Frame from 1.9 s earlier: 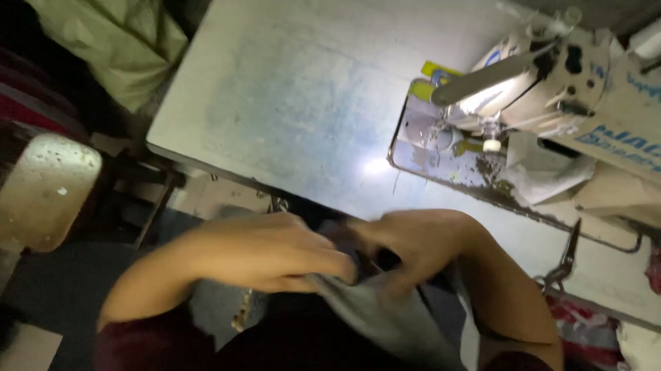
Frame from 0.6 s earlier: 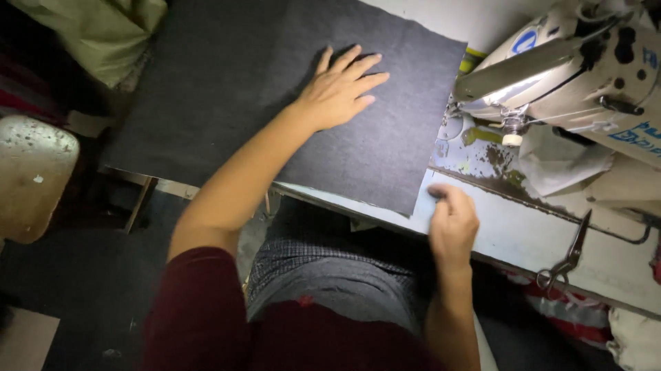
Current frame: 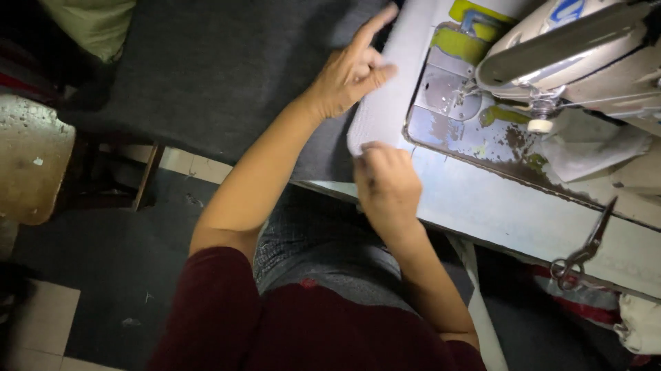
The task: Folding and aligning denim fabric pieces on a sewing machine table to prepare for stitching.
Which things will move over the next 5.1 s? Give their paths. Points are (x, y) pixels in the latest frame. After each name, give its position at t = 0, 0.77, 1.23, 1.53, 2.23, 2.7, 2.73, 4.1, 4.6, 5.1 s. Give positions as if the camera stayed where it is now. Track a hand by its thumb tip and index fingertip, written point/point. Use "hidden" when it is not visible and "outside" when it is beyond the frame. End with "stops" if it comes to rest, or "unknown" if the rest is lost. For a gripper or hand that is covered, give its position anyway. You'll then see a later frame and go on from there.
dark denim panel with gray underside: (253, 77) (237, 95) (246, 98) (249, 99) (255, 98) (264, 102) (264, 102) (262, 98) (253, 90) (255, 63)
left hand: (393, 70)/(390, 10) (375, 102)/(395, 55) (384, 111)/(397, 63) (387, 112)/(397, 66) unknown
right hand: (360, 158)/(362, 157) (404, 184)/(383, 170) (410, 173)/(390, 171) (387, 182)/(393, 168) (422, 181)/(396, 168) (424, 179)/(408, 171) (424, 178)/(409, 171) (423, 182)/(400, 176) stops

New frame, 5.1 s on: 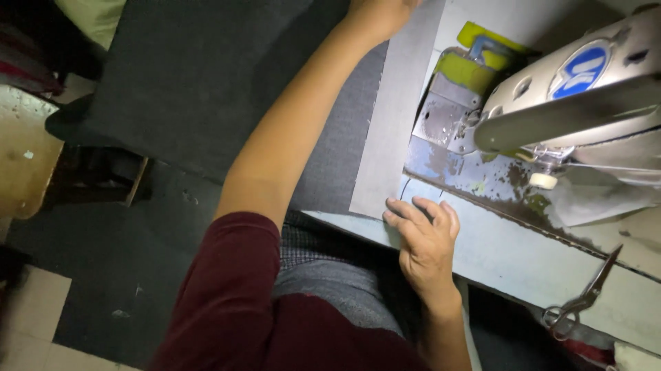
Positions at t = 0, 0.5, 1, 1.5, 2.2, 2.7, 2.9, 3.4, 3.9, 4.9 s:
dark denim panel with gray underside: (243, 88) (243, 86) (240, 122) (241, 149) (262, 140) (265, 141) (266, 141) (269, 134) (268, 122) (279, 106)
left hand: outside (439, 48)/(438, 4) (429, 149)/(440, 98) (426, 203)/(444, 167) (437, 161)/(445, 136) (450, 152)/(455, 154) (437, 205)/(459, 160) (448, 187)/(466, 142) (454, 173)/(473, 122) (423, 180)/(444, 152)
right hand: (413, 228)/(388, 216) (363, 245)/(383, 215) (358, 267)/(352, 267) (341, 302)/(343, 306) (354, 312)/(348, 309) (351, 308)/(349, 305) (350, 310)/(347, 306) (375, 306)/(366, 306) (390, 295)/(377, 289) (416, 252)/(409, 253)

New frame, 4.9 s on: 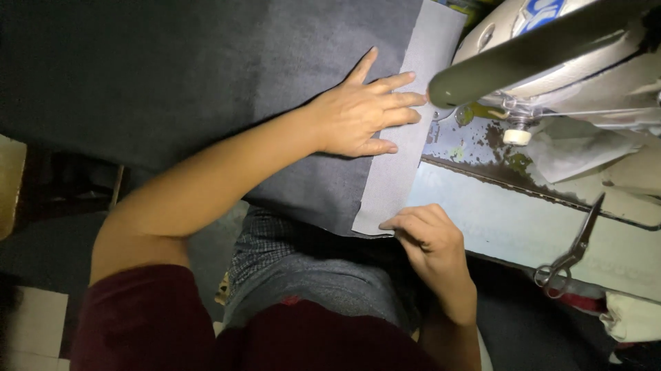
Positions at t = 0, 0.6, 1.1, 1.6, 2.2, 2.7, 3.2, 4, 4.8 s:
dark denim panel with gray underside: (227, 88) (227, 92) (221, 77) (233, 84) (240, 62) (238, 45) (247, 51) (348, 80) (348, 80)
dark denim panel with gray underside: hidden hidden hidden hidden hidden hidden hidden (384, 320) (263, 212)
left hand: (394, 152)/(414, 120) (405, 163)/(410, 152) (395, 132)/(418, 107) (385, 155)/(403, 148) (380, 107)/(417, 120) (392, 64)/(433, 65) (379, 22)/(398, 12) (353, 301)/(377, 286) (243, 163)/(278, 153)
right hand: (393, 228)/(385, 229) (402, 202)/(395, 200) (418, 160)/(407, 158) (447, 179)/(424, 158) (459, 149)/(427, 126) (481, 145)/(456, 121) (429, 259)/(420, 253) (416, 348)/(399, 327) (358, 257)/(369, 229)

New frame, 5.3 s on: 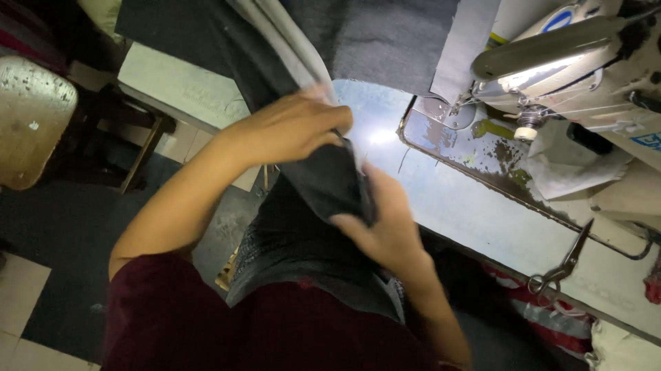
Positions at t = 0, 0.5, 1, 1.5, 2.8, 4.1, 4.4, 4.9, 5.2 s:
dark denim panel with gray underside: (305, 155) (361, 137) (335, 130) (331, 140) (318, 106) (338, 107) (341, 105) (341, 106) (333, 96)
left hand: (338, 144)/(332, 135) (330, 27)/(330, 19) (427, 179)/(445, 146) (425, 207)/(449, 175) (435, 144)/(435, 120) (444, 137)/(455, 106) (445, 139)/(455, 112) (435, 193)/(459, 156) (433, 168)/(451, 130)
right hand: (337, 220)/(368, 167) (495, 180)/(510, 167) (401, 259)/(409, 242) (394, 284)/(429, 241) (352, 235)/(367, 203) (446, 164)/(465, 146) (446, 164)/(465, 147) (481, 160)/(469, 149) (488, 138)/(471, 123)

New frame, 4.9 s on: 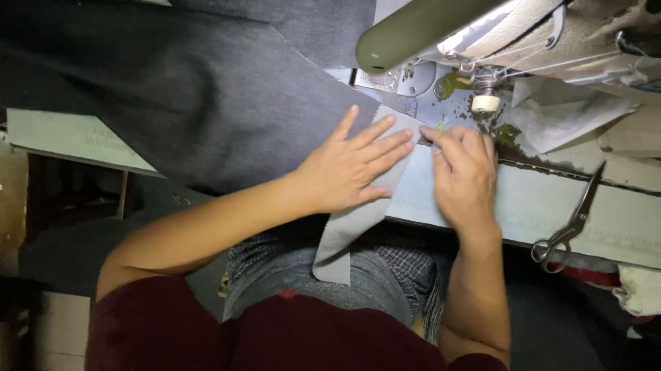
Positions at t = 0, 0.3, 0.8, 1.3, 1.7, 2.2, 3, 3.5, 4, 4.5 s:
dark denim panel with gray underside: (253, 118) (239, 109) (234, 102) (233, 97) (235, 94) (236, 97) (235, 98) (228, 111) (230, 103) (232, 104)
left hand: (392, 194)/(412, 144) (385, 164)/(396, 112) (385, 153)/(398, 103) (377, 127)/(383, 103) (367, 114)/(376, 104) (385, 151)/(399, 103) (387, 141)/(403, 94) (365, 109)/(362, 87) (381, 106)/(372, 101) (384, 109)/(390, 102)
right hand: (440, 143)/(425, 130) (442, 116)/(418, 100) (432, 106)/(406, 91) (431, 102)/(404, 90) (430, 106)/(406, 92) (429, 103)/(408, 89) (427, 98)/(409, 88) (387, 130)/(391, 123) (389, 129)/(393, 117) (388, 128)/(405, 108)

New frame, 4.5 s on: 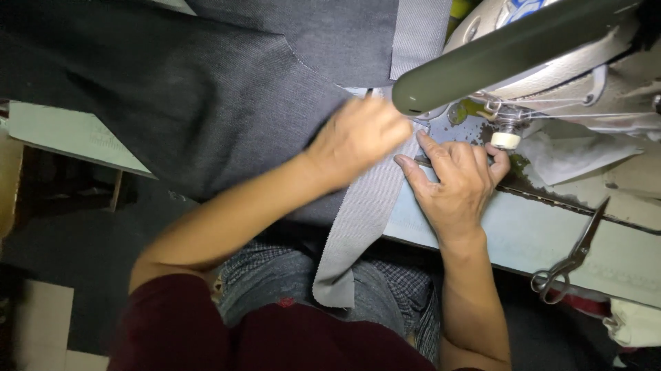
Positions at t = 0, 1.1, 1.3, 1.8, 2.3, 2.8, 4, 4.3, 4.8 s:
dark denim panel with gray underside: (248, 118) (253, 116) (253, 117) (252, 116) (255, 116) (261, 109) (262, 159) (271, 182) (276, 212)
left hand: (400, 134)/(407, 129) (410, 175)/(418, 119) (409, 174)/(417, 118) (410, 174)/(417, 118) (410, 173)/(416, 116) (411, 163)/(414, 106) (347, 186)/(356, 197) (341, 206)/(358, 215) (340, 318)/(360, 309)
right hand: (403, 154)/(421, 136) (453, 127)/(430, 112) (452, 126)/(430, 112) (450, 127)/(428, 112) (448, 127)/(429, 111) (445, 188)/(437, 173) (359, 310)/(352, 292) (362, 284)/(361, 281) (386, 329)/(366, 308)

